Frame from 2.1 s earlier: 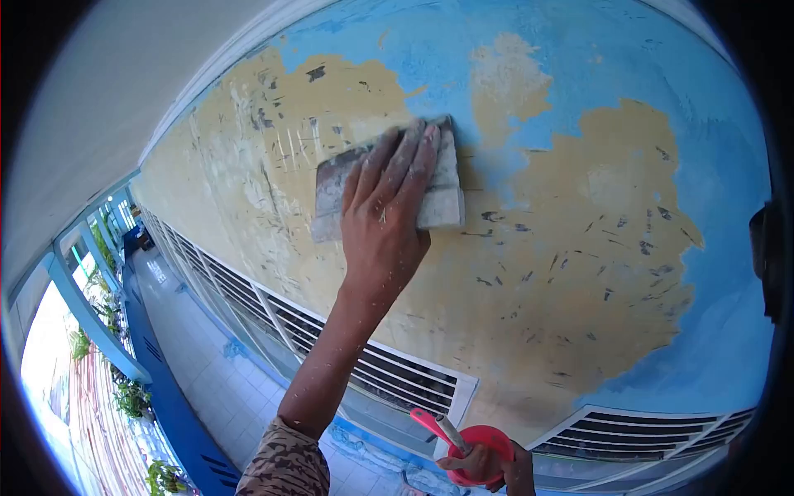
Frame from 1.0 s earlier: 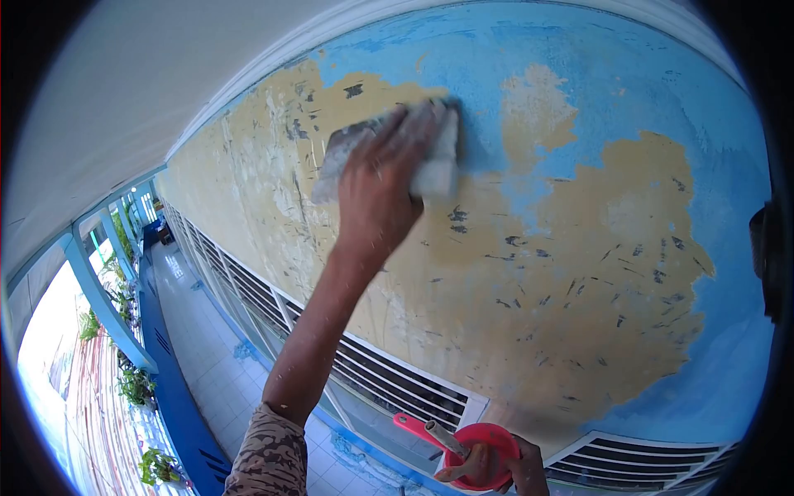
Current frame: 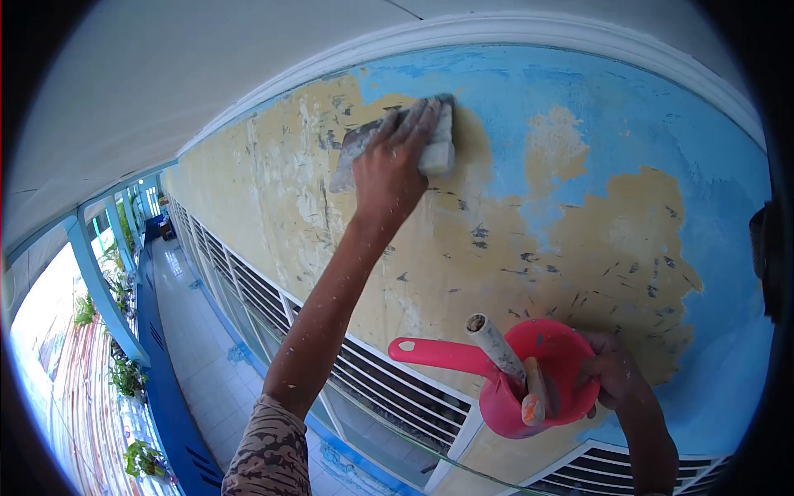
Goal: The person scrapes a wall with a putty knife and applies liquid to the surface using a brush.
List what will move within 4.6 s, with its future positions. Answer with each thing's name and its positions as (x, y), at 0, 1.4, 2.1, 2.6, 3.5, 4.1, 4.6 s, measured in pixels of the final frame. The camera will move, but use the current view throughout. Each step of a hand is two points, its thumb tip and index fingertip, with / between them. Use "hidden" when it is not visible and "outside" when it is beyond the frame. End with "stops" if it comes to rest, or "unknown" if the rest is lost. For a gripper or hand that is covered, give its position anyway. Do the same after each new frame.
wide metal putty knife: (397, 144) (362, 129) (347, 111) (346, 119) (347, 125) (368, 127) (374, 106)
left hand: (410, 155)/(439, 104) (360, 131)/(378, 86) (354, 134)/(366, 90) (355, 142)/(365, 98) (354, 144)/(372, 105) (374, 137)/(398, 98) (383, 126)/(409, 87)

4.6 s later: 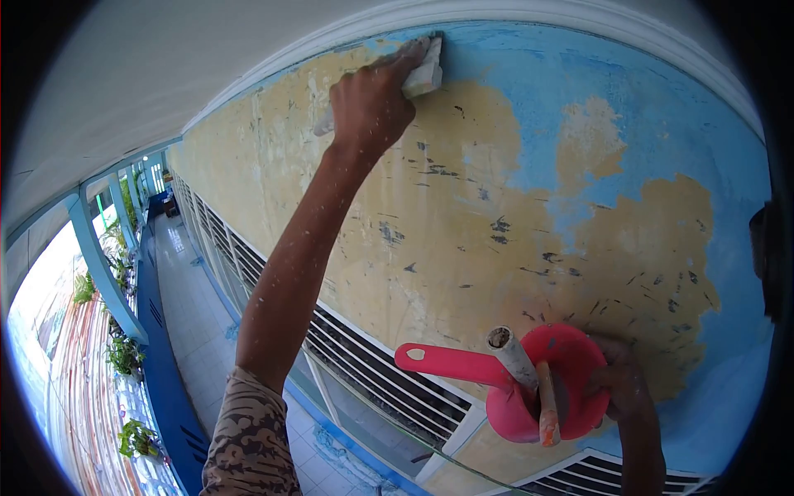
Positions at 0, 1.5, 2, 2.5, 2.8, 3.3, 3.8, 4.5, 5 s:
wide metal putty knife: (391, 79) (420, 71) (408, 73) (422, 100) (420, 99) (392, 60) (383, 65) (423, 134) (413, 93)
left hand: (399, 101)/(430, 60) (425, 85)/(463, 49) (410, 83)/(444, 51) (419, 108)/(463, 72) (416, 104)/(453, 66) (380, 79)/(411, 45) (367, 85)/(397, 48) (429, 141)/(472, 104) (410, 117)/(444, 76)

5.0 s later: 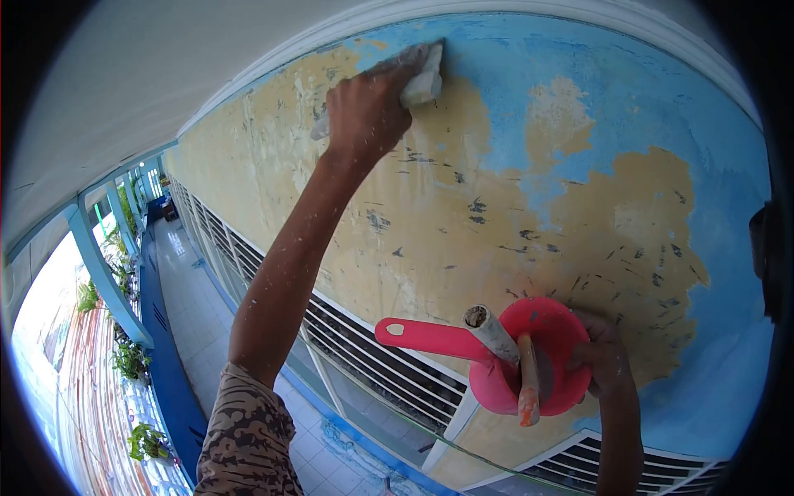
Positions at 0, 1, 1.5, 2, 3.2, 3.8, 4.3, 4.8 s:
wide metal putty knife: (387, 88) (394, 115) (383, 99) (382, 105) (362, 83) (356, 84) (359, 104) (349, 98)
left hand: (386, 111)/(416, 70) (394, 118)/(421, 81) (386, 118)/(408, 77) (382, 127)/(407, 85) (365, 104)/(384, 65) (362, 105)/(377, 65) (355, 115)/(374, 73) (343, 119)/(359, 83)

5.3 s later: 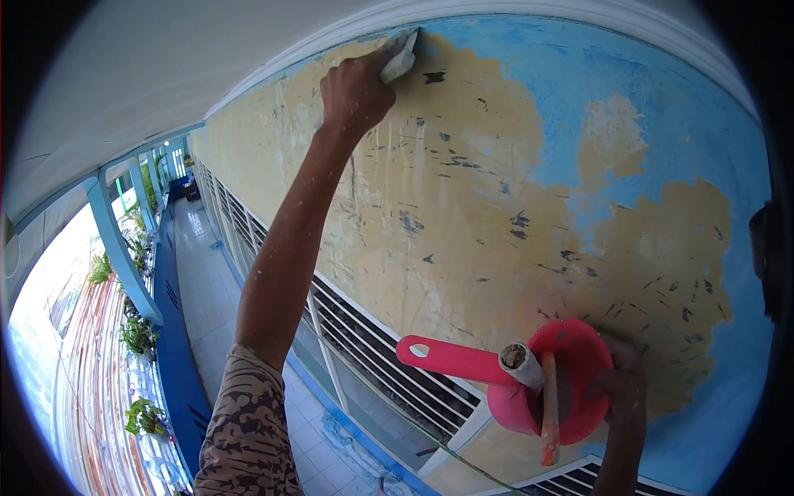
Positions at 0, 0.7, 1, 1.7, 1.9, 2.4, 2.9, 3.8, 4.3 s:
wide metal putty knife: (385, 67) (389, 76) (386, 76) (369, 70) (375, 81) (366, 71) (379, 93) (393, 86) (400, 102)
left hand: (380, 90)/(402, 52) (380, 91)/(402, 57) (380, 91)/(400, 54) (368, 89)/(388, 57) (365, 92)/(386, 59) (363, 87)/(377, 54) (370, 109)/(397, 72) (390, 102)/(412, 65) (398, 117)/(420, 81)

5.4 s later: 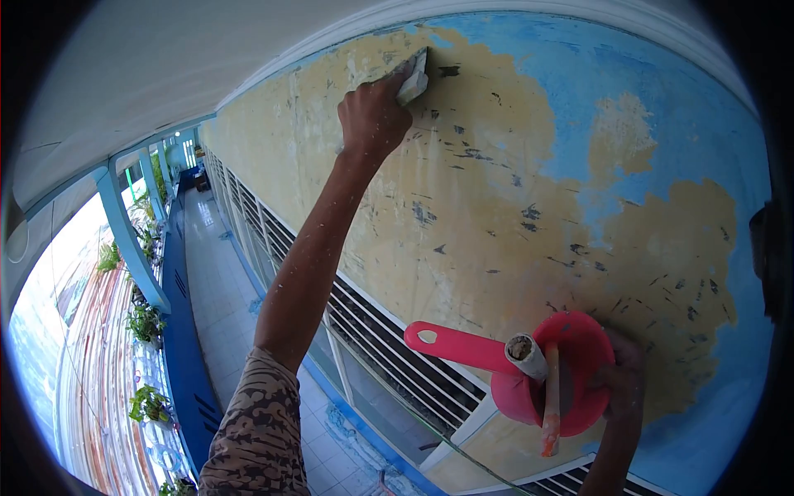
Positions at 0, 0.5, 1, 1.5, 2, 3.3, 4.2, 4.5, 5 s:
wide metal putty knife: (397, 88) (399, 102) (400, 103) (392, 94) (407, 107) (408, 82) (410, 61) (416, 76) (409, 65)
left hand: (394, 111)/(410, 74) (392, 114)/(412, 77) (391, 121)/(410, 82) (388, 111)/(404, 75) (404, 116)/(419, 77) (400, 102)/(422, 67) (402, 82)/(421, 47) (408, 97)/(426, 58) (406, 91)/(426, 58)

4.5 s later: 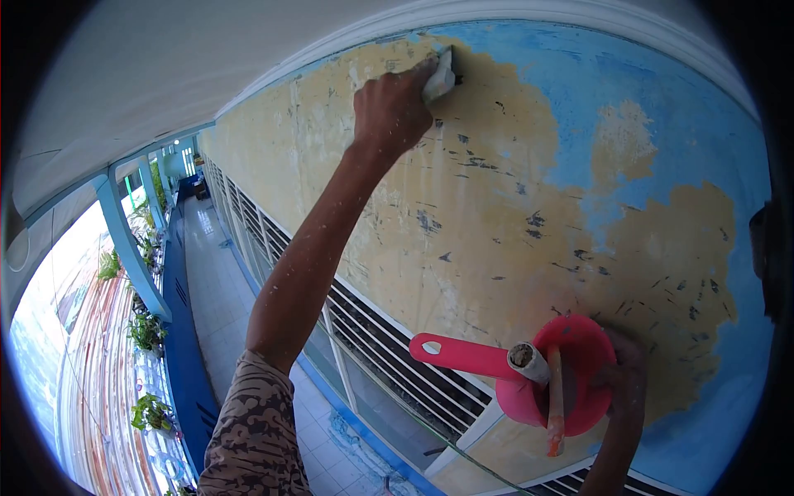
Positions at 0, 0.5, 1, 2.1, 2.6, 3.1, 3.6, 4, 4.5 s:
pink plastic dipper with brush and tool: (557, 374) (556, 376) (553, 353) (502, 288) stops
right hand: (597, 378)/(585, 334) (597, 377)/(586, 332) (597, 359)/(580, 318) (553, 284)/(528, 265) (555, 284)/(530, 264) (549, 280)/(524, 261) stops

